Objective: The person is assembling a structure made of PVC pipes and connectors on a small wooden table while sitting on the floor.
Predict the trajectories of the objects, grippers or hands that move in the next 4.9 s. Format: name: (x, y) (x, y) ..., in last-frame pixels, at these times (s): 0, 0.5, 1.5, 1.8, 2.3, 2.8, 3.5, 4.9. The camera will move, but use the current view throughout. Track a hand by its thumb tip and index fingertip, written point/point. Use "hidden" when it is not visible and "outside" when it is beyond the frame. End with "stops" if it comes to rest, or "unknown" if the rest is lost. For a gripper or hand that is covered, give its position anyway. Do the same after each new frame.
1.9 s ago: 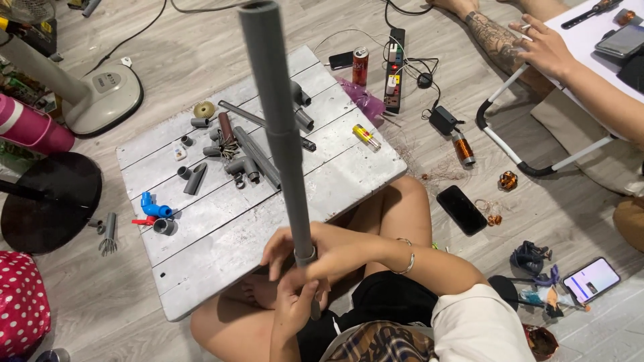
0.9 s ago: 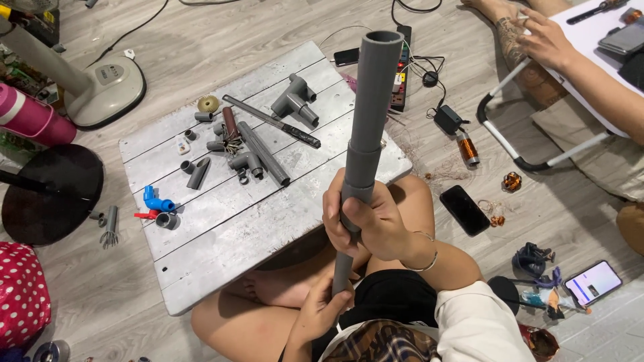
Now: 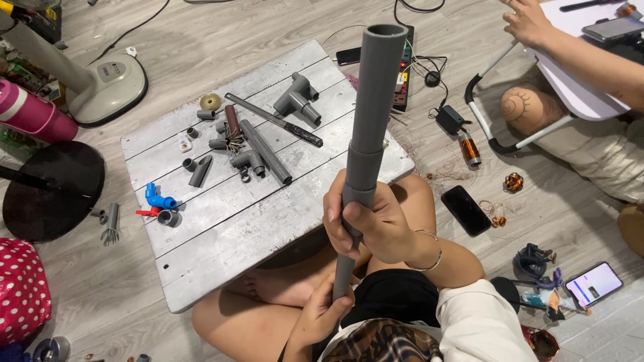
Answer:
long gray PVC pipe assembly: (357, 196) (350, 187) (323, 156) (358, 163) (377, 167) (356, 197) (370, 186) (319, 183)
left hand: (349, 297)/(356, 280) (352, 297)/(362, 279) (332, 265)/(340, 251) (334, 257)/(352, 246) (357, 313)/(365, 275) (359, 295)/(368, 287) (346, 302)/(357, 292) (329, 207)/(324, 177)
right hand: (351, 212)/(338, 216) (337, 193)/(327, 201) (292, 172)/(289, 176) (352, 167)/(347, 181) (369, 177)/(359, 196) (332, 235)/(326, 235) (330, 188)/(319, 185) (315, 207)/(309, 200)

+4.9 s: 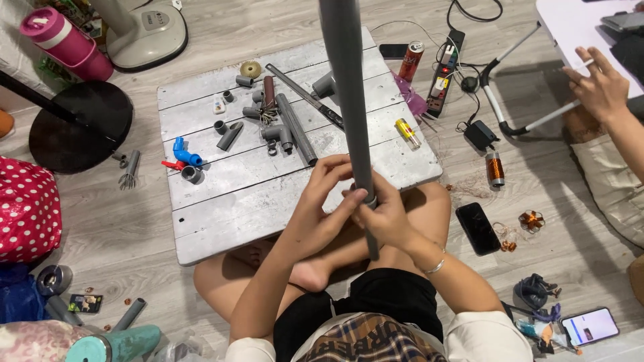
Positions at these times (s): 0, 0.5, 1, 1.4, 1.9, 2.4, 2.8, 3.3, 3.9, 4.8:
long gray PVC pipe assembly: (360, 171) (372, 200) (466, 253) (443, 236) (433, 207) (318, 160) (308, 137) (295, 134) (305, 103) (354, 153)
left hand: (367, 197)/(369, 166) (379, 251)/(378, 247) (359, 340)/(362, 345) (362, 251)/(355, 242) (352, 307)/(364, 313) (319, 235)/(332, 242) (316, 167)/(322, 166) (309, 144)/(315, 138) (308, 113)/(315, 109) (356, 254)/(338, 209)
right hand: (349, 193)/(345, 186) (348, 182)/(350, 166) (482, 246)/(504, 232) (496, 223)/(501, 200) (461, 165)/(461, 144) (313, 190)/(305, 157) (370, 159)/(365, 156) (371, 156)/(365, 155) (373, 157)/(367, 156) (359, 177)/(339, 138)

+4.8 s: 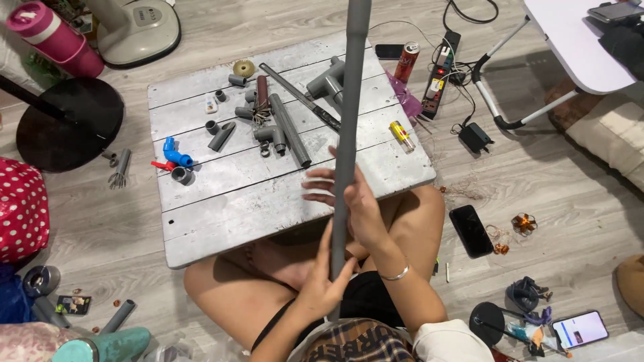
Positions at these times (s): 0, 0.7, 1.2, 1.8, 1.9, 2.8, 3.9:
long gray PVC pipe assembly: (346, 161) (408, 213) (462, 234) (415, 251) (411, 250) (389, 221) (370, 242)
left hand: (350, 263)/(331, 218) (356, 288)/(355, 264) (306, 266)/(349, 289) (322, 240)/(354, 234) (316, 234)/(356, 225) (342, 242)/(356, 245) (341, 270)/(351, 283)
right hand: (350, 189)/(331, 146) (407, 180)/(410, 143) (561, 208)/(554, 188) (360, 284)/(361, 277) (350, 280)/(349, 274) (347, 263)/(347, 254) (343, 264)/(349, 252)

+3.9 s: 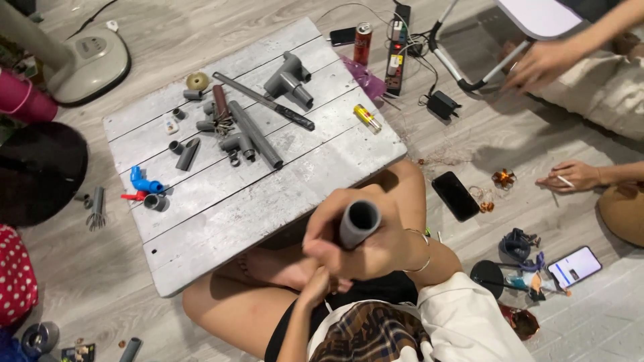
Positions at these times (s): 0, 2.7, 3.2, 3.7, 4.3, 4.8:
long gray PVC pipe assembly: (354, 229) (312, 298) (319, 295) (321, 311) (351, 264) (344, 267)
right hand: (313, 254)/(317, 242) (325, 311)/(302, 293) (332, 312)/(326, 278) (332, 334)/(304, 294) (350, 290)/(322, 266) (343, 282)/(315, 266)

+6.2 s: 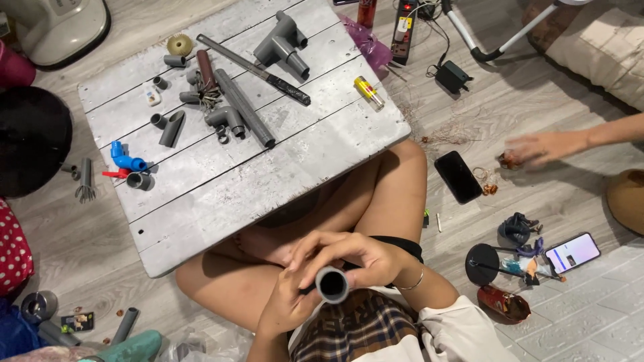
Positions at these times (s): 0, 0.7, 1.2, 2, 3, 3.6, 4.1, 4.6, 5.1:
long gray PVC pipe assembly: (331, 286) (326, 261) (320, 285) (235, 280) (404, 221) (355, 245) (395, 231) (299, 164) (252, 157)
left hand: (325, 287)/(329, 267) (326, 279)/(318, 248) (332, 289)/(327, 261) (169, 285)/(161, 277) (175, 327)/(159, 327) (276, 227)/(276, 224) (288, 283)/(299, 276) (341, 244)/(345, 231) (294, 170)/(296, 148)
right hand: (338, 287)/(309, 282) (327, 282)/(312, 262) (323, 309)/(312, 270) (307, 276)/(308, 267) (421, 234)/(414, 201) (378, 254)/(369, 226) (394, 223)/(371, 220) (341, 196)/(359, 148) (304, 239)/(319, 254)

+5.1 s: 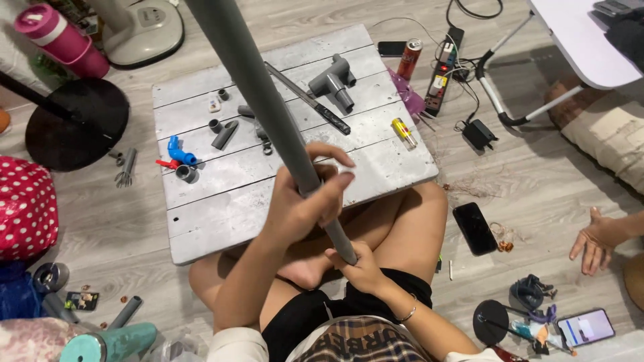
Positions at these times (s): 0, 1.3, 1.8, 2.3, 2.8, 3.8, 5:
long gray PVC pipe assembly: (300, 166) (321, 130) (309, 139) (288, 153) (338, 212) (334, 278) (322, 303)
left hand: (346, 179)/(350, 161) (324, 144)/(343, 140) (338, 134)/(330, 166) (321, 158)/(316, 190) (358, 233)/(343, 247) (353, 246)/(353, 224) (349, 326)/(342, 318)
right hand: (325, 253)/(337, 270) (333, 255)/(347, 272) (329, 254)/(341, 271) (374, 236)/(368, 208) (313, 80)/(222, 39) (266, 268)/(252, 216) (324, 299)/(309, 281)

